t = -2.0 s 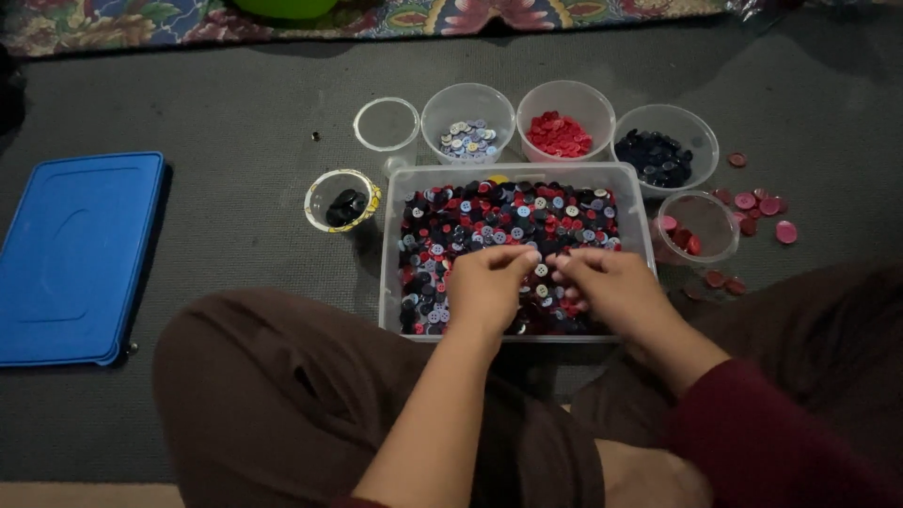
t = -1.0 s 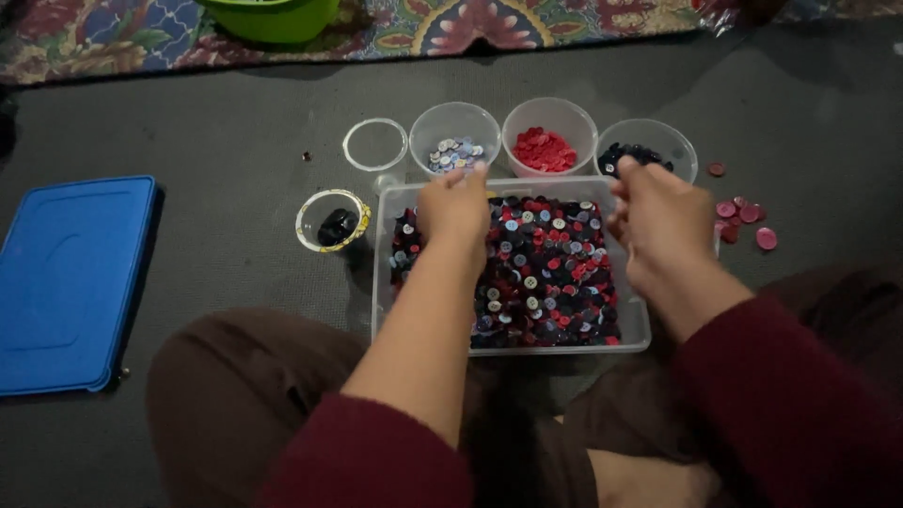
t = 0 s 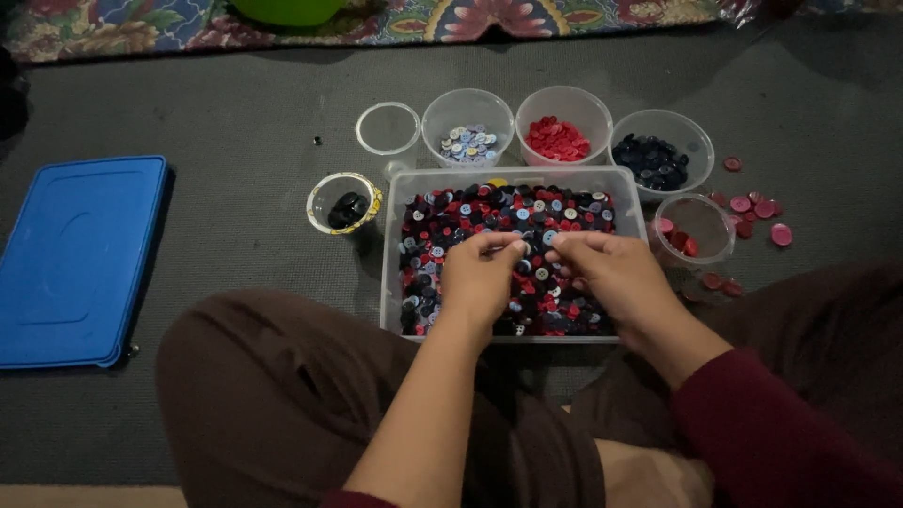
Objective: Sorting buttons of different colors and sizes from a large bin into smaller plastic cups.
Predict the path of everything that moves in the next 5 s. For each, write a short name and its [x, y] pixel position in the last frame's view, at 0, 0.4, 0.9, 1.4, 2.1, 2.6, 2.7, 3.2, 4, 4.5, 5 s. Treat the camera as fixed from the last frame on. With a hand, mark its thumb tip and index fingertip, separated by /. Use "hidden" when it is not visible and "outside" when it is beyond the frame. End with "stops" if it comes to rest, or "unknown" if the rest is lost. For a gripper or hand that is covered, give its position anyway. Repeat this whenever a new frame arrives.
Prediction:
left hand: [518, 250]/[519, 243] [538, 255]/[537, 248] [510, 264]/[515, 259] [479, 223]/[467, 221] [516, 271]/[519, 263] [543, 257]/[545, 252] [547, 248]/[542, 245] [551, 270]/[548, 264] [512, 283]/[513, 269] [461, 243]/[461, 221] [523, 252]/[496, 247]
right hand: [556, 241]/[549, 239] [550, 250]/[556, 246] [653, 138]/[638, 168] [552, 267]/[561, 260] [563, 267]/[561, 268] [562, 277]/[559, 264] [571, 264]/[568, 252] [576, 262]/[568, 259] [535, 300]/[538, 285] [555, 243]/[567, 218] [512, 310]/[509, 264]

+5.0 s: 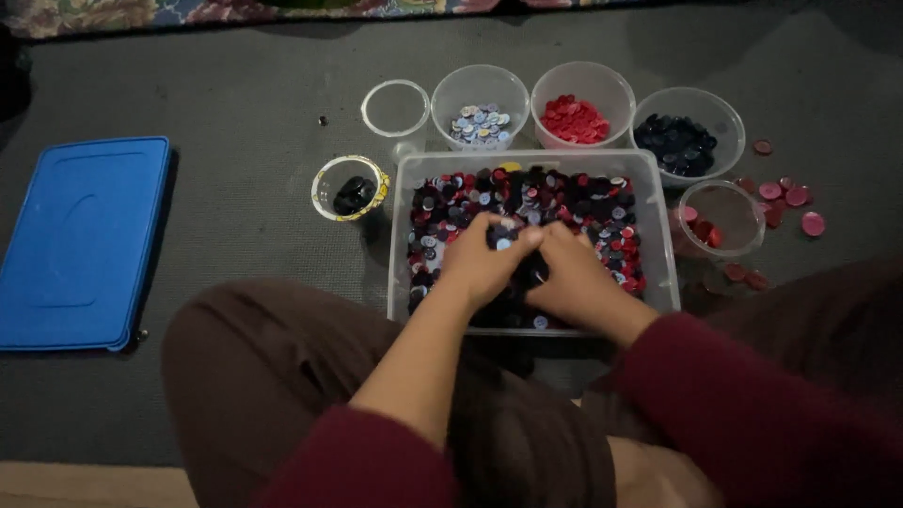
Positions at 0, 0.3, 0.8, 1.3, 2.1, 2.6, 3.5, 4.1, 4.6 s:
left hand: [541, 240]/[512, 234] [500, 243]/[495, 234] [532, 298]/[514, 276] [550, 262]/[547, 255] [572, 247]/[566, 238] [527, 260]/[528, 253] [543, 278]/[536, 283] [585, 225]/[579, 221] [586, 233]/[577, 223]
right hand: [527, 299]/[525, 251] [568, 276]/[561, 247] [566, 303]/[567, 270] [578, 267]/[579, 252] [580, 260]/[583, 242] [603, 230]/[599, 242] [567, 308]/[567, 289] [609, 226]/[593, 222] [593, 240]/[587, 223]

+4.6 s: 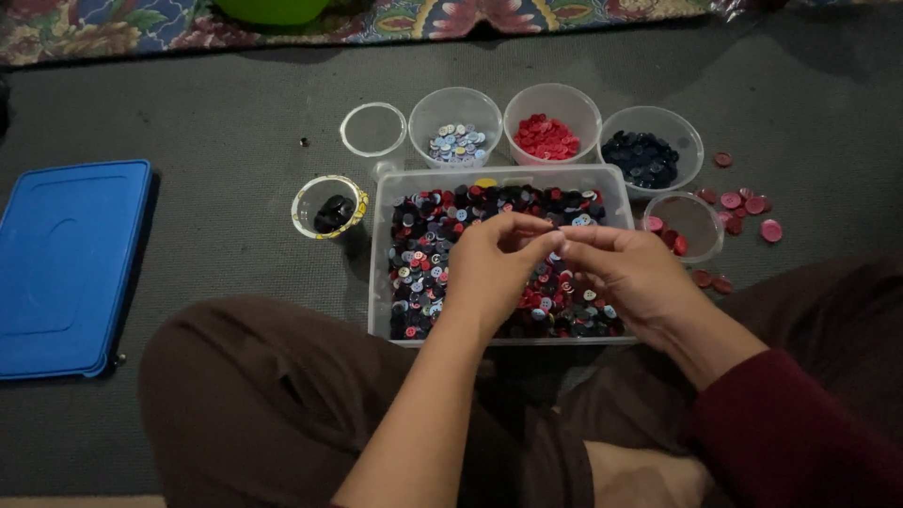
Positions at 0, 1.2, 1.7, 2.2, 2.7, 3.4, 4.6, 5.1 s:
left hand: [555, 241]/[547, 232] [522, 252]/[522, 256] [532, 255]/[518, 246] [502, 282]/[503, 276] [553, 243]/[540, 234] [557, 256]/[558, 243] [533, 301]/[513, 286] [518, 311]/[515, 307]
right hand: [562, 247]/[557, 232] [562, 279]/[547, 274] [534, 297]/[536, 284] [535, 291]/[536, 279] [565, 232]/[565, 214] [575, 250]/[568, 231] [554, 315]/[548, 289] [551, 312]/[546, 308]

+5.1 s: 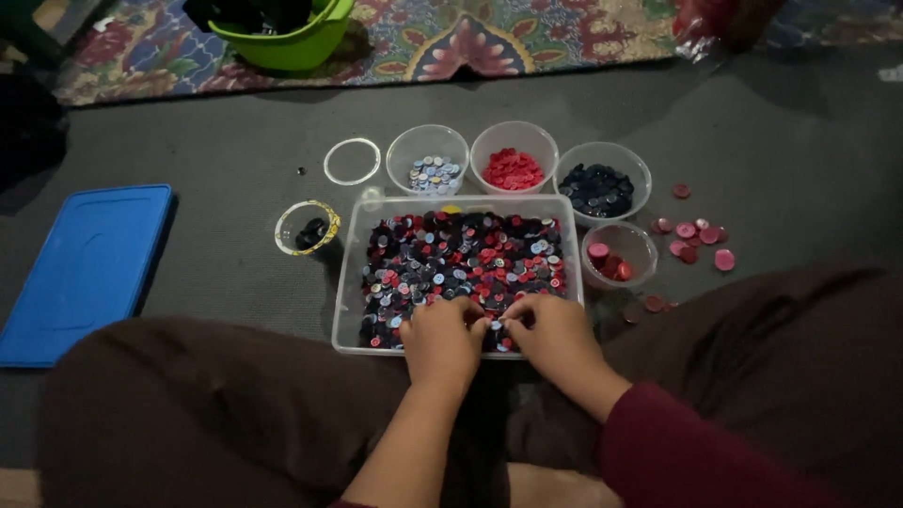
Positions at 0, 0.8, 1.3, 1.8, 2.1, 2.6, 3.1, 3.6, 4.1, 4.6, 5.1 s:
left hand: [481, 326]/[479, 323] [495, 314]/[493, 306] [489, 307]/[484, 304] [492, 309]/[486, 309] [493, 312]/[486, 312] [502, 314]/[493, 314] [509, 315]/[501, 320] [512, 302]/[511, 297] [505, 293]/[506, 296] [520, 245]/[516, 242] [521, 304]/[518, 301]
right hand: [511, 327]/[509, 324] [507, 314]/[505, 305] [512, 304]/[508, 299] [519, 304]/[515, 299] [520, 306]/[514, 300] [523, 302]/[520, 297] [529, 301]/[523, 291] [525, 290]/[523, 289] [535, 297]/[532, 293] stops

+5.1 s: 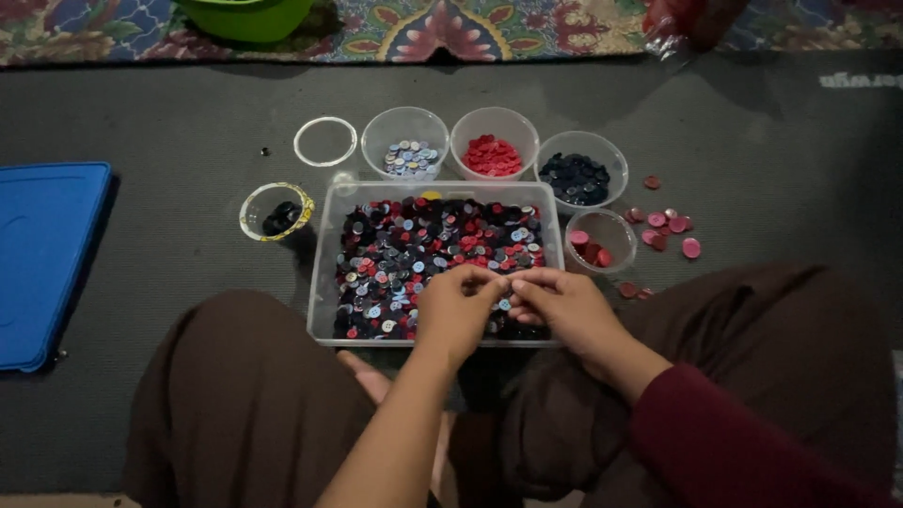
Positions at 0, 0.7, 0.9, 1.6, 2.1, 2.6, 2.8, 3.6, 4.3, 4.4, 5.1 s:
left hand: [503, 287]/[499, 285] [423, 175]/[423, 184] [425, 187]/[405, 178] [484, 322]/[475, 303] [486, 314]/[485, 311] [484, 312]/[481, 308] [484, 313]/[480, 309] [476, 300]/[475, 300] [474, 290]/[473, 282] [472, 282]/[469, 273] [471, 261]/[468, 255]
right hand: [516, 285]/[511, 279] [517, 305]/[515, 282] [519, 300]/[517, 279] [528, 265]/[527, 253] [542, 243]/[543, 239] [545, 236]/[541, 248] [586, 167]/[576, 184] [491, 326]/[488, 307] [509, 297]/[501, 279] [515, 293]/[503, 276] [500, 294]/[502, 273]

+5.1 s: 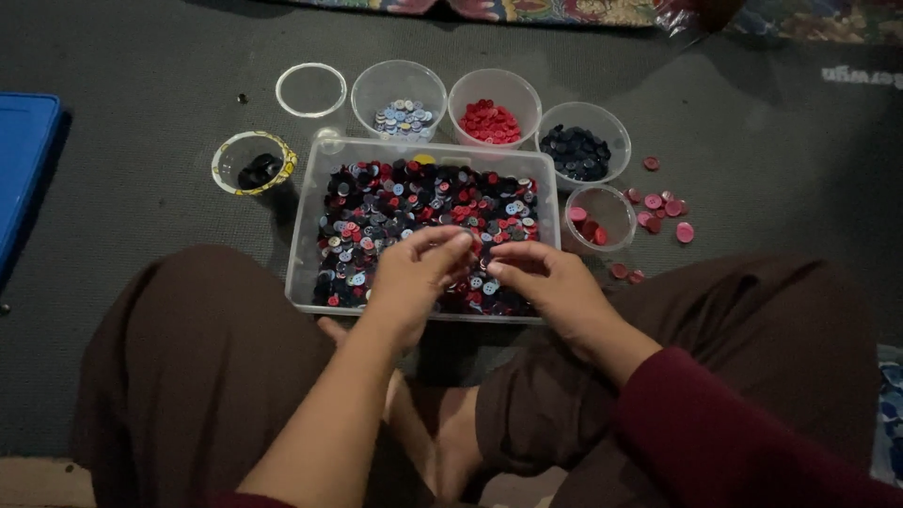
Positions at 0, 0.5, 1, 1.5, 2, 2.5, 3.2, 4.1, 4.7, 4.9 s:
small red button: [471, 238] [486, 249] [484, 252] [483, 255] [488, 105] hidden hidden hidden hidden hidden
left hand: [466, 238]/[461, 231] [484, 255]/[480, 243] [477, 253]/[483, 241] [482, 256]/[482, 246] [491, 118]/[480, 113] [494, 274]/[494, 260] [424, 165]/[411, 162] [461, 264]/[476, 251] [491, 269]/[486, 249] [488, 267]/[485, 249]
right hand: [494, 274]/[497, 252] [494, 269]/[494, 263] [493, 268]/[499, 248] [498, 269]/[500, 254] [497, 267]/[503, 256] [494, 266]/[496, 259] [489, 283]/[486, 268] [479, 260]/[486, 249] [499, 257]/[496, 241] [497, 252]/[500, 235]

